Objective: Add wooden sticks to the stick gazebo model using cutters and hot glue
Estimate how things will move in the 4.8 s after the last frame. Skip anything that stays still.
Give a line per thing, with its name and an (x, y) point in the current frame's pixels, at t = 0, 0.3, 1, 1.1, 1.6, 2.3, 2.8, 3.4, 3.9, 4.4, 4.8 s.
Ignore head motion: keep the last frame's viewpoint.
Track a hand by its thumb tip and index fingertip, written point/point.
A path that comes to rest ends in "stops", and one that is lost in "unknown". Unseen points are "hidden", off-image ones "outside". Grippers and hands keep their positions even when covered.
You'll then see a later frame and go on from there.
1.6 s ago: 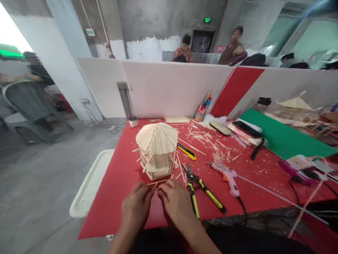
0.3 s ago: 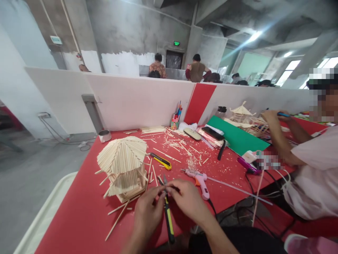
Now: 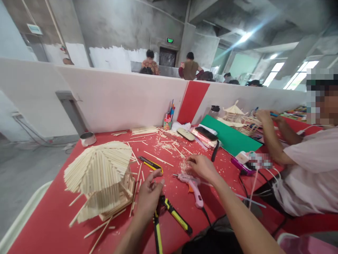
short wooden stick piece: hidden hidden hidden hidden hidden hidden (153, 178) (153, 177) (153, 177) (155, 176) (161, 167)
left hand: (165, 179)/(162, 172) (163, 177)/(159, 171) (154, 171)/(149, 167) (154, 171)/(150, 168) (152, 172)/(149, 169) (146, 174)/(150, 169) (147, 175)/(153, 170) (145, 175)/(153, 169) (145, 174)/(154, 169) (145, 173)/(154, 167) (150, 162)/(159, 158)
right hand: (187, 162)/(187, 163) (184, 151)/(186, 148) (177, 144)/(178, 142) (177, 144)/(179, 142) (169, 145)/(170, 142) (158, 160)/(157, 161) (159, 161)/(160, 163) (170, 148)/(170, 145) (165, 155)/(165, 152) (191, 150)/(192, 148) (190, 145)/(191, 142)

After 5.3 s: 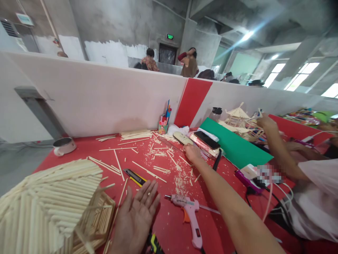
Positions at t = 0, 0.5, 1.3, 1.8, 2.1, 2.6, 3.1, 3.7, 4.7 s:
pink hot glue gun: (189, 207) (189, 207) (189, 207) (189, 207) (189, 207) (189, 207) (189, 207) (189, 207) (170, 222)
short wooden stick piece: (148, 194) (148, 194) (142, 246) outside outside outside outside hidden outside
left hand: (134, 189)/(146, 182) (134, 189)/(146, 182) (134, 234)/(142, 228) outside outside unknown

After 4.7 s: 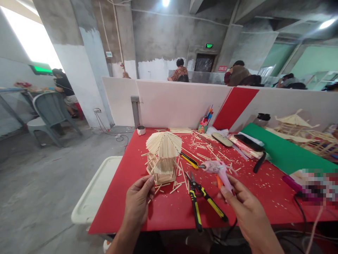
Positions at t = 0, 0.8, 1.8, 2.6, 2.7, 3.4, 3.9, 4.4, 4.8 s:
pink hot glue gun: (218, 170) (184, 168) stops
right hand: (222, 187)/(221, 176) (179, 176)/(189, 170) (181, 177)/(186, 170) (182, 176)/(187, 171) stops

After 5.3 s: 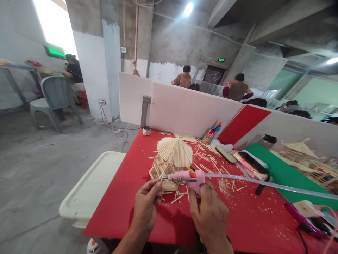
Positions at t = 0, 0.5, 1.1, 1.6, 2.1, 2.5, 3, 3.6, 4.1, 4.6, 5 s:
right hand: (194, 188)/(196, 183) (193, 189)/(196, 183) (193, 189)/(197, 183) (192, 189)/(196, 183) (193, 189)/(196, 182) (192, 189)/(195, 180) (189, 189)/(192, 176) (188, 187)/(192, 177) (188, 187)/(192, 178) (188, 187)/(192, 179) (188, 186)/(192, 176)

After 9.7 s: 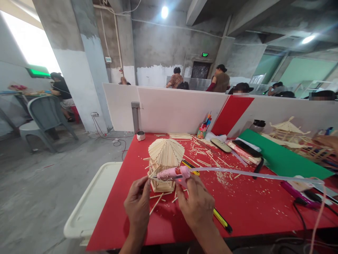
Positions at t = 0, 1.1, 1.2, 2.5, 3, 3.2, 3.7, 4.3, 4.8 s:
pink hot glue gun: (177, 174) (178, 174) (179, 173) (178, 174) (180, 172) (182, 173) (183, 175) (185, 177) (184, 180)
right hand: (181, 183)/(185, 173) (182, 183)/(186, 174) (182, 182)/(186, 173) (182, 183)/(185, 174) (182, 181)/(187, 173) (181, 181)/(190, 175) (182, 185)/(192, 178) (185, 186)/(193, 179) (186, 189)/(193, 182)

